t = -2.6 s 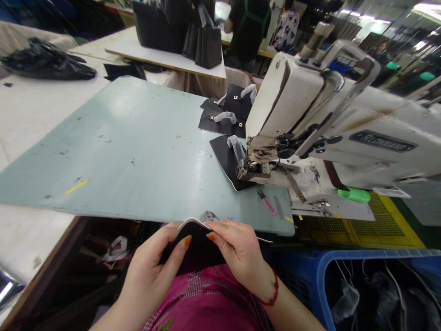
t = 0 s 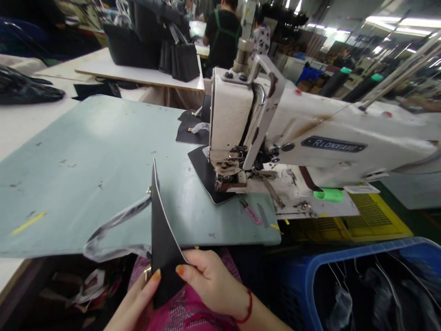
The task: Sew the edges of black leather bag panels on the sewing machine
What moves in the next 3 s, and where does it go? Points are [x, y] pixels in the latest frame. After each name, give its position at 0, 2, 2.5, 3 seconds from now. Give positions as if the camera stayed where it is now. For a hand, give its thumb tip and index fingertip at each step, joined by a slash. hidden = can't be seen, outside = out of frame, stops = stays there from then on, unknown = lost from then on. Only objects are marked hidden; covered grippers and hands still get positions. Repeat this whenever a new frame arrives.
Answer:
black leather bag panel with plastic-wrapped handle: [164, 246] [203, 171] [200, 173] [198, 173]
left hand: [157, 268]/[165, 256] [199, 166]/[202, 173] [206, 179]/[206, 178] [206, 177]/[204, 179]
right hand: [176, 273]/[168, 282] [214, 185]/[209, 201] [214, 182]/[205, 194] [212, 180]/[201, 190]

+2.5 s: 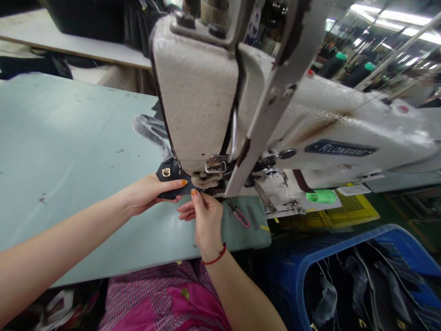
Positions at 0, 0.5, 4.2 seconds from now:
black leather bag panel with plastic-wrapped handle: [178, 178] [175, 179] [141, 210]
left hand: [186, 186]/[186, 183] [185, 183]/[184, 184] [167, 293]/[175, 266]
right hand: [196, 190]/[184, 205] [193, 187]/[179, 200] [205, 208]/[199, 212]

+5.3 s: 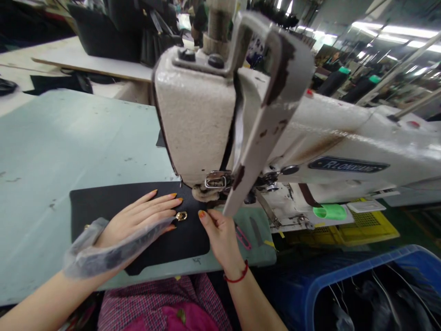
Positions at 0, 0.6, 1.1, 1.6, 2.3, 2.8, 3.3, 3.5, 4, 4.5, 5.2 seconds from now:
black leather bag panel with plastic-wrapped handle: [141, 225] [137, 213] [136, 220] [132, 213] [119, 212] [124, 214] [153, 208] [152, 207] [151, 204] [152, 206] [149, 199]
left hand: [162, 223]/[174, 213] [167, 213]/[175, 204] [168, 210]/[172, 200] [168, 210]/[172, 202] [167, 206]/[173, 201] [173, 191]/[172, 187] unknown
right hand: [200, 213]/[208, 229] [201, 226]/[196, 235] [200, 228]/[199, 241] [200, 227]/[195, 241] [201, 223]/[197, 242] [201, 208]/[198, 228] [200, 200]/[197, 220] [199, 200]/[198, 220] [201, 205]/[197, 219] [200, 208]/[200, 222] [196, 241]/[194, 252]

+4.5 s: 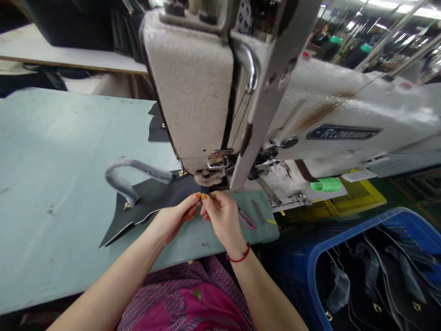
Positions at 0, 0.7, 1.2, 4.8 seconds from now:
black leather bag panel with plastic-wrapped handle: [156, 199] [151, 192] [150, 195] [201, 260]
left hand: [199, 194]/[194, 210] [198, 187]/[188, 204] [196, 185]/[189, 201] [197, 221]/[197, 220]
right hand: [204, 195]/[206, 209] [204, 227]/[203, 238] [203, 230]/[202, 239] [213, 227]/[220, 243]

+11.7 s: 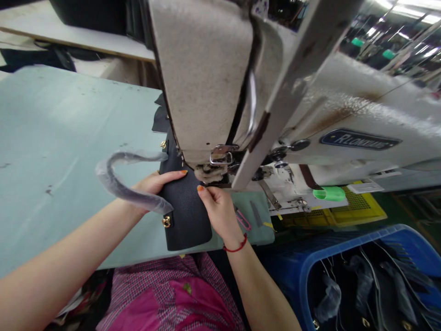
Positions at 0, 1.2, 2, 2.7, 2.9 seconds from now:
left hand: [186, 176]/[191, 175] [191, 189]/[190, 183] [196, 193]/[192, 187] [193, 187]/[188, 183] [190, 181]/[188, 176]
right hand: [199, 188]/[209, 206] [213, 186]/[218, 196] [214, 186]/[221, 199] [214, 185]/[214, 192] [214, 188]/[215, 203]

